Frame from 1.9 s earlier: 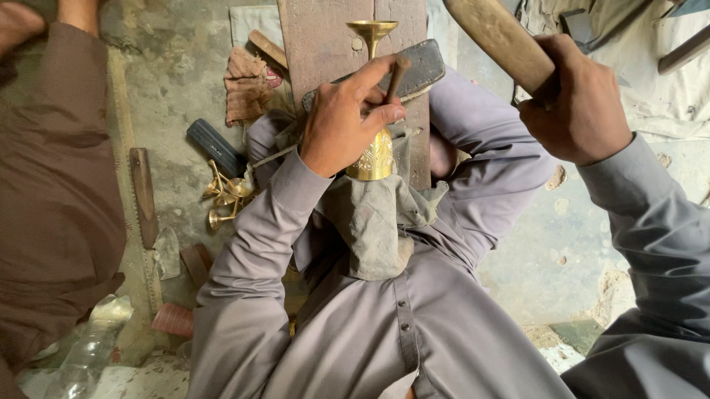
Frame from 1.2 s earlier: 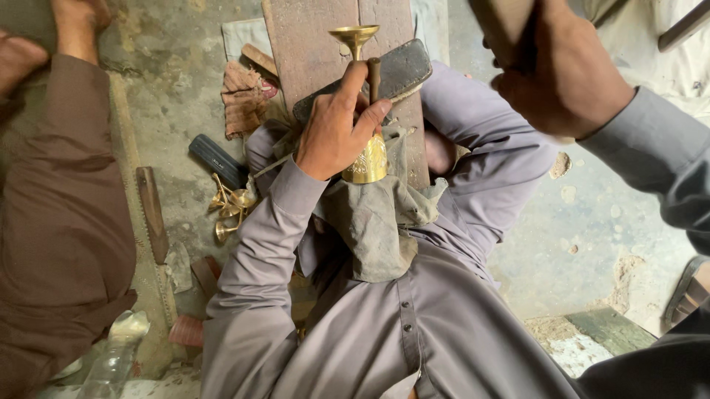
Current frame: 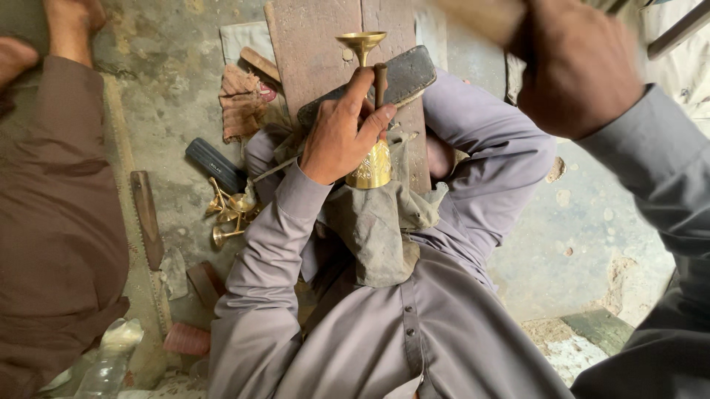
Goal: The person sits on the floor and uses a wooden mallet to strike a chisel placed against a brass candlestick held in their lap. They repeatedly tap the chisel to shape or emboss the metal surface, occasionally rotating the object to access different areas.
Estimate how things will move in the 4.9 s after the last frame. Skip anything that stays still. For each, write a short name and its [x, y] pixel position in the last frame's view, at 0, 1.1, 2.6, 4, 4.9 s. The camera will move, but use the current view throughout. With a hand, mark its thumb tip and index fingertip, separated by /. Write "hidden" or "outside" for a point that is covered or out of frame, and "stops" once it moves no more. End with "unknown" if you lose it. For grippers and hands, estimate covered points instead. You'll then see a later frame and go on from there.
wooden mallet stick: [494, 20] [486, 74] [419, 52] [425, 60] [445, 73]
small chisel: [379, 91] [336, 118] [349, 119] [360, 125] [364, 126]
left hand: [392, 107]/[381, 70] [357, 128]/[339, 100] [370, 121]/[356, 127] [376, 132]/[362, 117] [381, 131]/[367, 119]
right hand: [555, 60]/[542, 24] [556, 74]/[551, 48] [477, 48]/[465, 30] [502, 43]/[479, 25] [519, 61]/[497, 50]

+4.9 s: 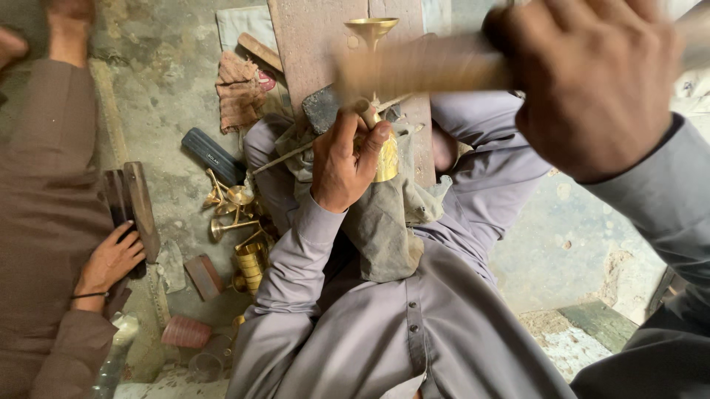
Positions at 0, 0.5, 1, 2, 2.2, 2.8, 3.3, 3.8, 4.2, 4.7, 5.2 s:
wooden mallet stick: [460, 62] [464, 74] [467, 77] [466, 77] [469, 79] [486, 94] [643, 100] [514, 191] [508, 180] stops
small chisel: [369, 116] [373, 120] hidden hidden hidden hidden [315, 127] [351, 115] [329, 121] [332, 112] [331, 110]
left hand: [388, 122]/[372, 109] [389, 123]/[376, 110] [389, 126]/[375, 99] [391, 127]/[380, 108] [392, 128]/[380, 111] [391, 133]/[378, 118] [336, 130]/[329, 118] [386, 139]/[356, 116] [366, 126]/[339, 120] [371, 113]/[343, 108] [371, 117]/[343, 107]
right hand: [540, 50]/[519, 38] [537, 51]/[513, 35] [541, 59]/[517, 38] [550, 80]/[529, 56] [560, 80]/[536, 59] [556, 90]/[545, 72] [580, 155]/[615, 139] [491, 200]/[506, 189] [486, 198]/[507, 180] stops

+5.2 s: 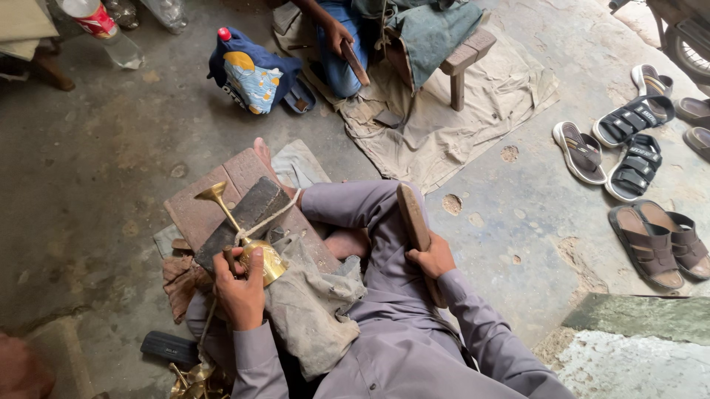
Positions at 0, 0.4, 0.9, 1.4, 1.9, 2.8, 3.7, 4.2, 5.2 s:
wooden mallet stick: [418, 231] [419, 228] [394, 192] [319, 160] [293, 143] [305, 145] [289, 160] [291, 155] [282, 156]
small chisel: [231, 262] [231, 268] [185, 251] [242, 223] [243, 219] [248, 222] [251, 223] [240, 225] [245, 226]
left hand: [261, 251]/[241, 255] [259, 256]/[242, 260] [221, 253]/[211, 253] [258, 238]/[237, 222] [260, 234]/[233, 217] [264, 238]/[241, 222] [267, 242]/[246, 223] [254, 239]/[240, 227] [261, 242]/[246, 230]
right hand: [410, 254]/[417, 233] [410, 251]/[417, 231] [395, 225]/[394, 200] [343, 168]/[326, 150] [318, 159]/[291, 134] [316, 159]/[292, 134] [310, 167]/[291, 153] [323, 160]/[294, 143] [314, 169]/[292, 148]

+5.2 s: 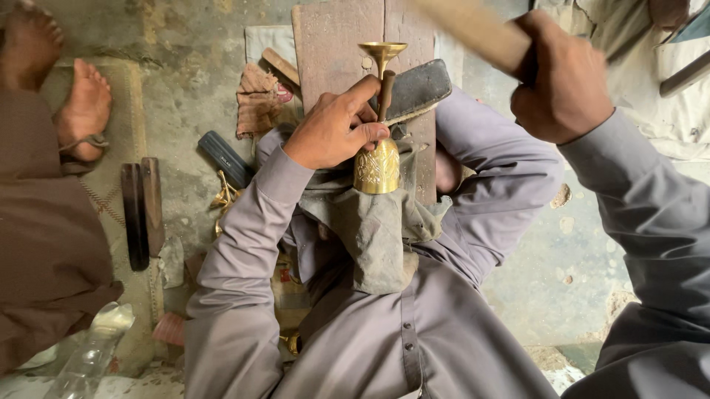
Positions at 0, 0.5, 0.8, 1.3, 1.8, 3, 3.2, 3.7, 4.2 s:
wooden mallet stick: [494, 40] [505, 50] [489, 73] [510, 93] [452, 171] [513, 172] [525, 161] [551, 101] [545, 57]
small chisel: [385, 98] [383, 105] [383, 109] [380, 90] [319, 123] [379, 103] [391, 96] [415, 98] [418, 97]
left hand: [390, 129]/[383, 102] [387, 133]/[379, 110] [388, 134]/[377, 111] [392, 116]/[378, 97] [343, 138]/[328, 122] [395, 121]/[381, 99] [406, 123]/[393, 93] [415, 127]/[407, 95] [421, 127]/[409, 97]
right hand: [516, 85]/[520, 38] [550, 74]/[539, 36] [543, 63]/[537, 51] [515, 160]/[528, 133] [444, 227]/[425, 198] [487, 204]/[499, 181] [501, 195]/[521, 173] [554, 148]/[570, 104] [540, 93]/[557, 56]

